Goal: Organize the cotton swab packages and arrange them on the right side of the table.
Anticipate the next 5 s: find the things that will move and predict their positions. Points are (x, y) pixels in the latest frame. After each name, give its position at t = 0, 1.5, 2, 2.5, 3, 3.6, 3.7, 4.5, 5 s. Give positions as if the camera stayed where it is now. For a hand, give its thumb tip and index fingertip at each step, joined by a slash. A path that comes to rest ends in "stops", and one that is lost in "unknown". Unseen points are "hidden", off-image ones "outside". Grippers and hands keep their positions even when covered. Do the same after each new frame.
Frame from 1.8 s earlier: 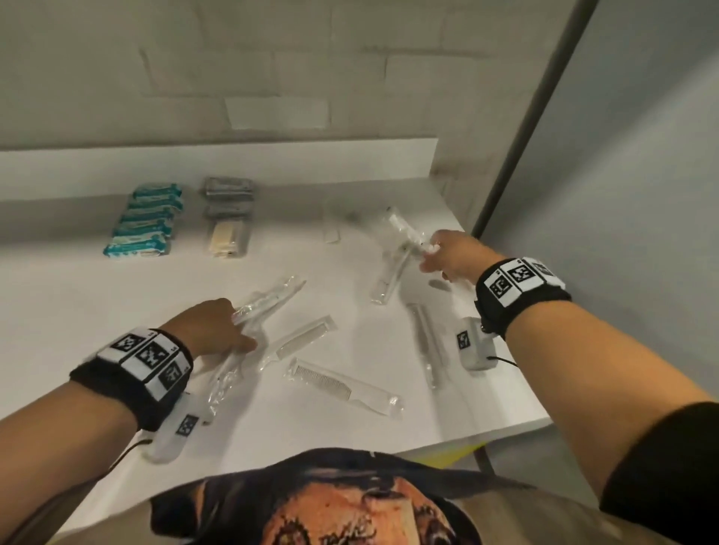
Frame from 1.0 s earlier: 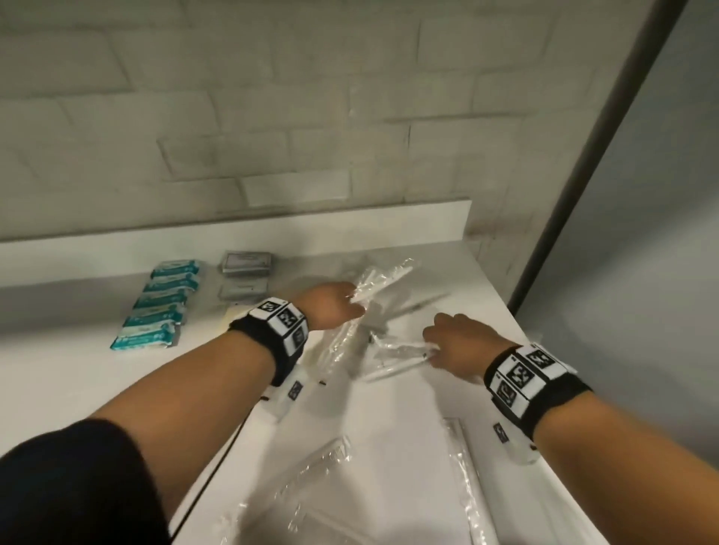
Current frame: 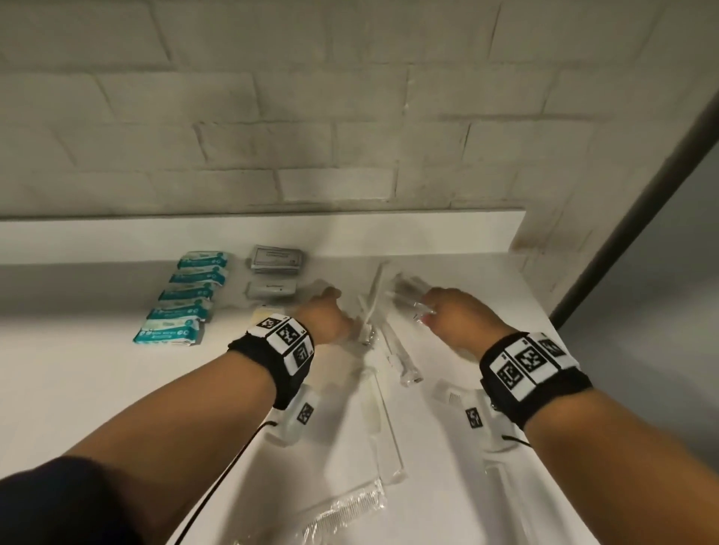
clear cotton swab package: (372, 303) (333, 333) (323, 320) (327, 291) (329, 278) stops
clear cotton swab package: (393, 346) (346, 342) (333, 320) (337, 291) (342, 277) stops
clear cotton swab package: (391, 323) (391, 323) (367, 306) (371, 296) (375, 292) (381, 287) (374, 294) (369, 281) (359, 278)
clear cotton swab package: (413, 299) (428, 295) (447, 294) stops
clear cotton swab package: (416, 306) (434, 303) (432, 309) stops
left hand: (356, 319)/(338, 295) (344, 305)/(330, 283) (356, 377)/(344, 336) (351, 350)/(344, 309) (358, 334)/(359, 299) (360, 333)/(353, 294) (362, 334)/(354, 292) (361, 334)/(356, 292) (357, 331)/(355, 294)
right hand: (424, 314)/(425, 297) (431, 316)/(426, 310) (408, 328)/(381, 316) (390, 331)/(397, 314) (401, 287)/(402, 279) (392, 283)/(368, 278) (395, 307)/(372, 289) (374, 317)/(393, 301) (368, 317)/(367, 307)

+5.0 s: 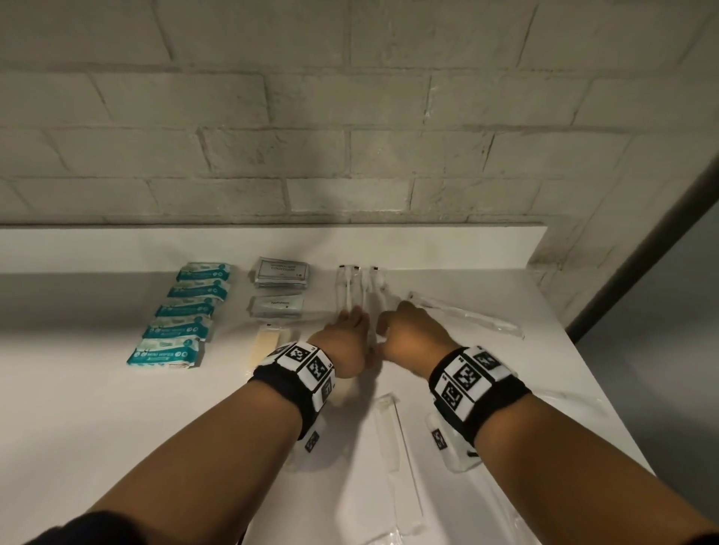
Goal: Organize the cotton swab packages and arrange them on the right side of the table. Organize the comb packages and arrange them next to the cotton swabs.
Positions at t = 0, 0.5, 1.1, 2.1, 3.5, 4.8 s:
clear cotton swab package: (466, 314) (434, 297) (394, 304) stops
clear cotton swab package: (470, 353) (470, 353) (470, 353) (470, 353) (408, 307) (405, 300)
comb in clear wrapper: (399, 462) (399, 462) (399, 462) (399, 462) (399, 462) (394, 483)
comb in clear wrapper: (495, 443) (495, 443) (495, 443) (495, 443) hidden outside
left hand: (369, 354)/(366, 313) (383, 354)/(400, 319) (386, 344)/(391, 311) (397, 355)/(399, 323) (389, 335)/(365, 297) (397, 512)/(374, 483)
right hand: (381, 340)/(380, 328) (444, 311)/(449, 305) (398, 316)/(401, 297) (457, 313)/(463, 292) (409, 334)/(412, 298) outside/(566, 527)

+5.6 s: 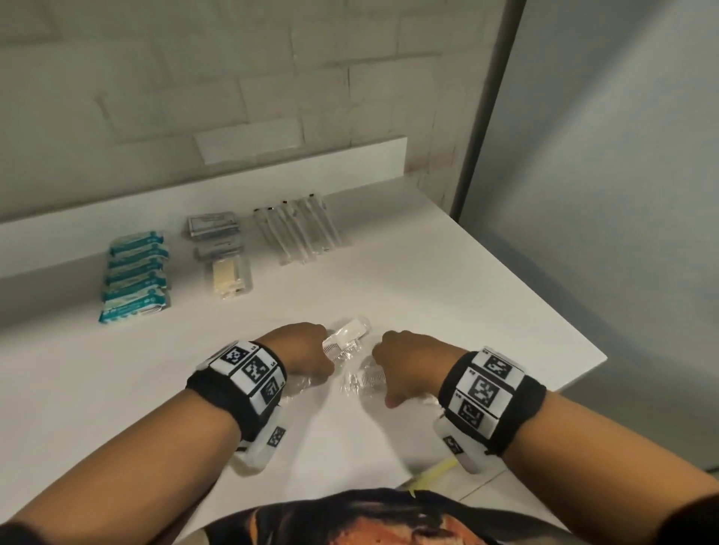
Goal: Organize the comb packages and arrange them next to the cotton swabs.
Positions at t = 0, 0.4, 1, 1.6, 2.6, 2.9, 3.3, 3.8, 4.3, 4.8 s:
comb in clear wrapper: (340, 339) (326, 310) (384, 200) (373, 238) (368, 209) (376, 199) (379, 214) (368, 215) (358, 216) (362, 219)
comb in clear wrapper: (368, 373) (396, 299) (406, 207) (413, 235) (397, 225) (399, 227) (397, 226) (385, 224) (377, 225) (374, 220)
comb in clear wrapper: (376, 382) (433, 340) (434, 309) (434, 309) (434, 309) (434, 309) (434, 309) (434, 309) (434, 309) (441, 315)
comb in clear wrapper: (315, 373) (312, 339) (418, 315) stops
comb in clear wrapper: (351, 380) (301, 353) (421, 320) stops
left hand: (324, 374)/(326, 356) (321, 325)/(313, 319) (396, 204)/(373, 165) (385, 246)/(373, 226) (376, 228)/(363, 217) (366, 205)/(360, 206) (371, 197)/(376, 190) (394, 241)/(375, 233) (377, 238)/(359, 228) (377, 237)/(360, 231)
right hand: (390, 400)/(384, 368) (403, 321)/(404, 301) (420, 219)/(416, 213) (423, 233)/(408, 221) (407, 225)/(386, 208) (411, 226)/(390, 211) (411, 225)/(395, 215) (394, 229)/(390, 226) (389, 233)/(378, 213) (408, 276)/(415, 265)

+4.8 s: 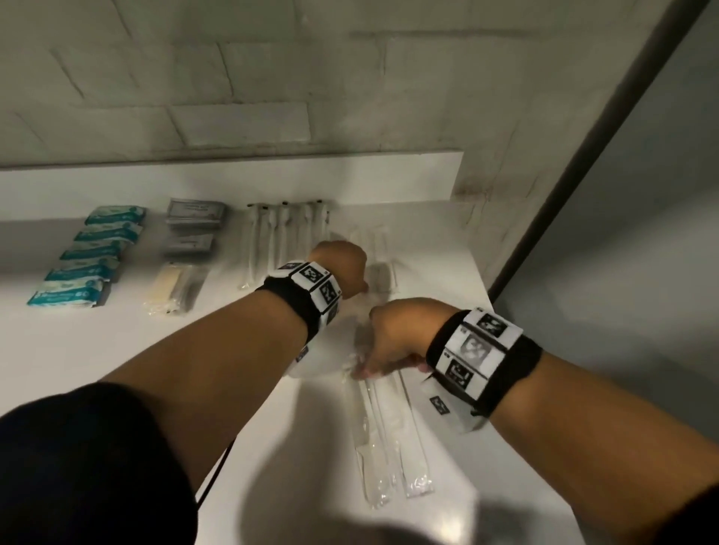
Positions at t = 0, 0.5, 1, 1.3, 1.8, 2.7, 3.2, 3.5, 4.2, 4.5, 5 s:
comb in clear wrapper: (402, 430) (423, 353) (412, 300) (407, 269) (411, 265) (413, 251) stops
comb in clear wrapper: (368, 440) (368, 440) (368, 440) (368, 440) (368, 440) (413, 375) (447, 273) (439, 264) (434, 254) stops
comb in clear wrapper: (373, 445) (373, 445) (373, 445) (373, 445) (373, 445) (421, 390) (414, 376) (414, 376) (418, 377) (405, 341) (465, 272)
left hand: (368, 284)/(355, 267) (368, 285)/(353, 267) (371, 284)/(361, 258) (383, 269)/(375, 243) (390, 276)/(381, 250) (392, 276)/(382, 251) (390, 276)/(384, 249) (416, 269)/(408, 241) (416, 282)/(406, 253) (417, 282)/(407, 247) (418, 283)/(408, 247)
right hand: (361, 373)/(387, 352) (407, 317)/(418, 283) (422, 317)/(408, 266) (406, 280)/(410, 236) (416, 277)/(403, 224) (398, 361)/(397, 331) (449, 276)/(432, 255) (445, 277)/(427, 251) (389, 342)/(400, 324) (412, 345)/(411, 328) (463, 259)/(455, 244)

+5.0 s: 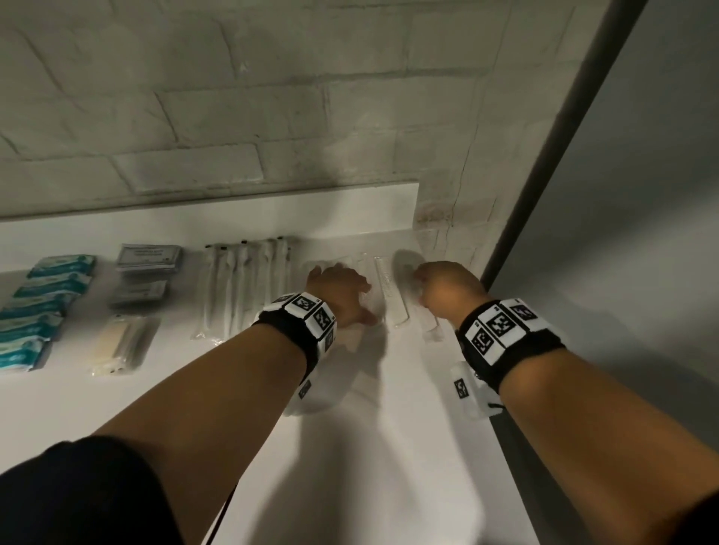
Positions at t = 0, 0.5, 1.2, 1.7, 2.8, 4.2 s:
comb in clear wrapper: (394, 290) (394, 290) (394, 290) (400, 292) (390, 276) (390, 276)
comb in clear wrapper: (427, 306) (424, 296) (425, 289) (413, 277) stops
left hand: (381, 319)/(371, 281) (397, 308)/(391, 284) (401, 313)/(391, 295) (375, 301)/(371, 272) (352, 313)/(348, 286) (352, 317)/(351, 287)
right hand: (425, 291)/(418, 275) (424, 294)/(416, 287) (426, 308)/(412, 279) (417, 295)/(397, 286) (389, 317)/(380, 318) (372, 317)/(371, 312)

